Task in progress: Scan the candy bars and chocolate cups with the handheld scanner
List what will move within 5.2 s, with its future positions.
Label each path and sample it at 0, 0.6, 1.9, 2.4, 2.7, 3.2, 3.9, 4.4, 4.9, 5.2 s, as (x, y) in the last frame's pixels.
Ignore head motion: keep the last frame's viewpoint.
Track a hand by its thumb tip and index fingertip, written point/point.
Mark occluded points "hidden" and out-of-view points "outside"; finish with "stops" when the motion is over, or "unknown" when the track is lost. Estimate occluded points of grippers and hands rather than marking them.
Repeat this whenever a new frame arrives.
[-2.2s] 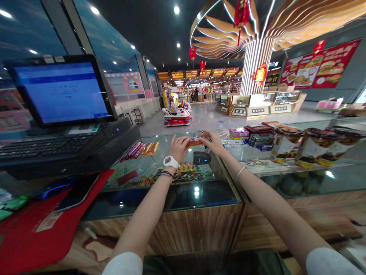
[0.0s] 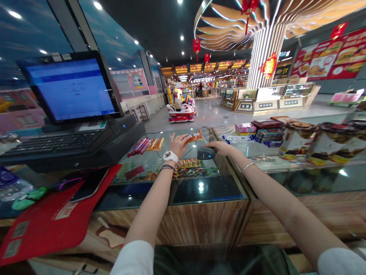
orange candy bar: (193, 137) (192, 136) (185, 137) (185, 136) (185, 136) (190, 136) (192, 137) (195, 138) (171, 148) (158, 145)
black handheld barcode scanner: (206, 153) (215, 126) (204, 134) (205, 132) (204, 136) (207, 149) (210, 149) stops
left hand: (185, 144)/(191, 137) (185, 143)/(190, 136) (180, 143)/(185, 136) (180, 143)/(184, 136) (180, 143)/(185, 136) (183, 143)/(189, 137) (185, 143)/(191, 137) (189, 143)/(194, 137) (170, 154)/(173, 146) (158, 152)/(157, 147)
right hand: (216, 151)/(203, 149) (212, 133)/(214, 134) (205, 141)/(207, 140) (205, 140)/(205, 132) (209, 144)/(202, 134) (215, 148)/(204, 146) (216, 149)/(207, 146) (214, 141)/(204, 131) (188, 158)/(177, 145) (168, 164)/(161, 151)

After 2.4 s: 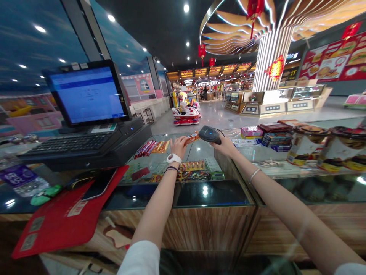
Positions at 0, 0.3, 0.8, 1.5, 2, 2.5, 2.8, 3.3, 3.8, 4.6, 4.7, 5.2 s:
orange candy bar: (190, 138) (190, 139) (196, 139) (198, 139) (200, 141) (177, 150) (164, 147) (158, 146) (158, 148) (158, 148) (158, 147) (157, 143)
black handheld barcode scanner: (210, 135) (209, 139) (212, 152) (215, 152) stops
left hand: (185, 145)/(190, 138) (185, 145)/(191, 139) (189, 145)/(194, 139) (191, 146)/(196, 140) (194, 146)/(199, 140) (175, 156)/(178, 149) (164, 154)/(163, 148) (159, 150)/(157, 148) (159, 149)/(158, 149) (157, 151)/(158, 150) (157, 151)/(157, 149) (157, 152)/(158, 145)
right hand: (210, 143)/(210, 135) (214, 147)/(208, 137) (220, 151)/(209, 148) (221, 151)/(212, 148) (219, 144)/(209, 134) (193, 160)/(183, 147) (174, 165)/(167, 153) (164, 159)/(161, 148) (163, 158)/(161, 150) (163, 158)/(163, 150) stops

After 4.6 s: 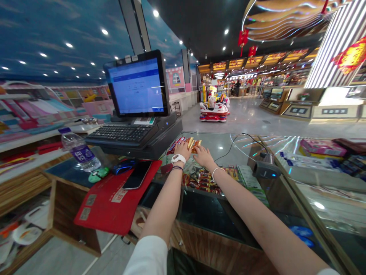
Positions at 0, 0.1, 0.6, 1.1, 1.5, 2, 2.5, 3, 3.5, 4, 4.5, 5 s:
white and blue candy bar: (310, 163) (310, 163) (310, 163) (310, 163) (310, 163) (310, 163) (310, 163) (310, 163) (320, 156) (327, 159) (329, 153) (272, 147)
left hand: (189, 148)/(189, 146) (189, 148)/(189, 145) (189, 149)/(190, 141) (207, 152)/(207, 142) (250, 160)/(252, 147) (314, 184)/(316, 170) (312, 170)/(310, 158) (308, 166)/(304, 157) (306, 165)/(305, 163) (311, 165)/(312, 164) (300, 152)/(303, 152) (257, 149)/(262, 146)
right hand: (194, 156)/(194, 147) (194, 156)/(194, 147) (195, 157)/(194, 145) (215, 157)/(211, 141) (267, 169)/(261, 151) (318, 183)/(310, 163) (323, 166)/(318, 150) (321, 168)/(319, 156) (326, 170)/(317, 165) (332, 166)/(322, 161) (320, 158)/(311, 150) (265, 149)/(260, 145)

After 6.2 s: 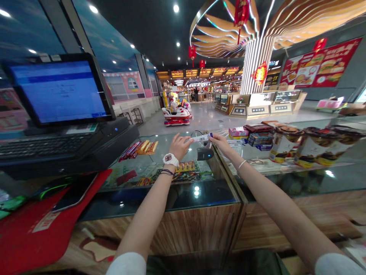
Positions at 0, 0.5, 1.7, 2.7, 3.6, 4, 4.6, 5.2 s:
black handheld barcode scanner: (205, 154) (205, 154) (202, 156) (202, 141) (202, 139) (201, 138) (205, 133) (206, 152)
white and blue candy bar: (201, 138) (200, 141) (193, 139) (185, 139) (185, 141) (185, 140) (186, 139) (188, 139)
left hand: (189, 144)/(194, 141) (189, 145)/(197, 142) (182, 145)/(188, 142) (176, 145)/(182, 142) stops
right hand: (208, 137)/(208, 140) (209, 136)/(209, 140) (210, 158)/(198, 153) (201, 147)/(210, 151) (200, 145)/(206, 147) (201, 145)/(206, 147) (203, 145)/(202, 135) (213, 153)/(202, 148)

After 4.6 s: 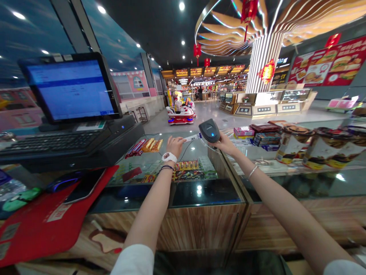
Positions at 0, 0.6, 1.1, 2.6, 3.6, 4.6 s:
black handheld barcode scanner: (210, 131) (211, 151) stops
white and blue candy bar: (191, 137) (193, 138) (196, 138) (160, 141) (137, 149) (137, 150)
left hand: (181, 144)/(187, 141) (183, 144)/(189, 141) (185, 144)/(191, 142) (155, 153)/(157, 147) (137, 151)/(137, 150) (137, 154)/(138, 151)
right hand: (208, 143)/(207, 133) (217, 152)/(207, 146) (219, 153)/(207, 148) (177, 160)/(169, 149) (144, 161)/(146, 149) (145, 161)/(146, 150)

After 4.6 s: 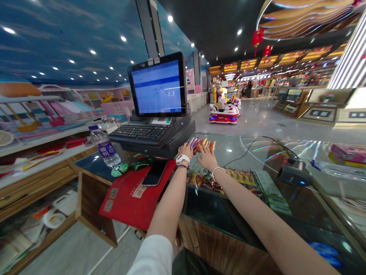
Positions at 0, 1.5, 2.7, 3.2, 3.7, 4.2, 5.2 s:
white and blue candy bar: (342, 170) (342, 170) (342, 170) (344, 159) (350, 159) (346, 147) (267, 148)
left hand: (191, 147)/(191, 145) (262, 167)/(259, 152) (333, 171)/(330, 158) (336, 171)/(331, 165) (340, 174)/(338, 168) (336, 165)/(344, 151) (267, 151)/(270, 144)
right hand: (198, 157)/(200, 146) (273, 172)/(271, 150) (348, 173)/(334, 155) unknown

